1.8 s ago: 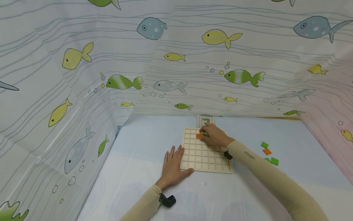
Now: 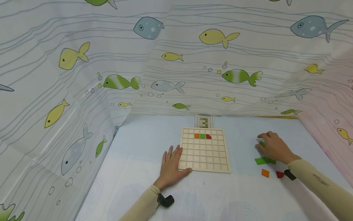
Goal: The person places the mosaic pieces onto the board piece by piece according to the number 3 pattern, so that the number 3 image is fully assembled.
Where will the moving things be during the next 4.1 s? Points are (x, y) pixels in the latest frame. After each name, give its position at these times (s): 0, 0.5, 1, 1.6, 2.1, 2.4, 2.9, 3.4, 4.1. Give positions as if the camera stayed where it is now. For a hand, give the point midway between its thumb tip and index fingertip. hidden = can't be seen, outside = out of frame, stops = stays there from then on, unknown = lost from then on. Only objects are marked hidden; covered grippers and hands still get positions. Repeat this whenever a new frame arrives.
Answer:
green square mosaic tile: (263, 144) (262, 144) (261, 144) (260, 144) (260, 144) (260, 144) (259, 144) (253, 143) (238, 141)
right hand: (255, 143) (260, 147) (259, 147) (257, 146) (258, 147) (258, 147) (258, 147) (252, 145) (237, 142)

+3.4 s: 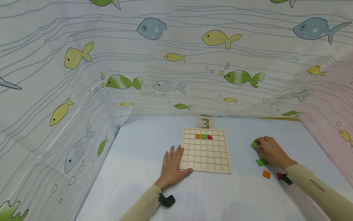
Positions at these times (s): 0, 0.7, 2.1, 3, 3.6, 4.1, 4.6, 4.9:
green square mosaic tile: (254, 144) (239, 142) (216, 138) (210, 141) stops
right hand: (253, 146) (239, 143) (214, 139) (211, 144) stops

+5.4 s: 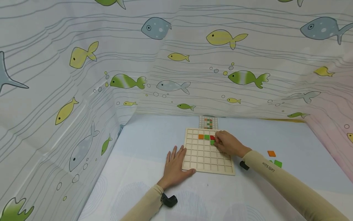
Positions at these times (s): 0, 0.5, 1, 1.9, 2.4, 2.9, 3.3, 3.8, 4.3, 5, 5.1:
right hand: (214, 144) (214, 145) (215, 145) (214, 145) (216, 143) (238, 143) (255, 147) (271, 153) (272, 156) stops

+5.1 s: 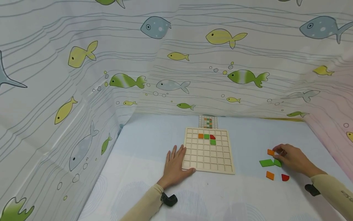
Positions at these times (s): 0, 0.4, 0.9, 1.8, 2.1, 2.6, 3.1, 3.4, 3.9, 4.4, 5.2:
orange square mosaic tile: (271, 152) (270, 152) (270, 152) (269, 152) (265, 150) (255, 147) (244, 145) (238, 144) (229, 145) (225, 146) (217, 147)
right hand: (272, 156) (271, 156) (270, 155) (270, 156) (266, 153) (257, 149) (244, 147) (238, 146) (228, 146) (223, 146) (215, 147)

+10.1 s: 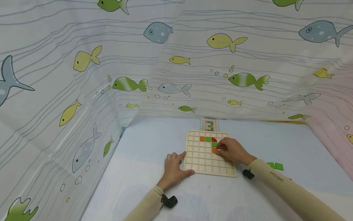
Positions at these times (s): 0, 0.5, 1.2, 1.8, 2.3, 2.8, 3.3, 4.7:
green square mosaic tile: hidden hidden (265, 166) (265, 166) (265, 166) (265, 166) (265, 165) (253, 155)
right hand: (214, 151) (223, 149) (251, 152) (264, 163) (265, 168) (265, 168) (266, 168) (253, 156)

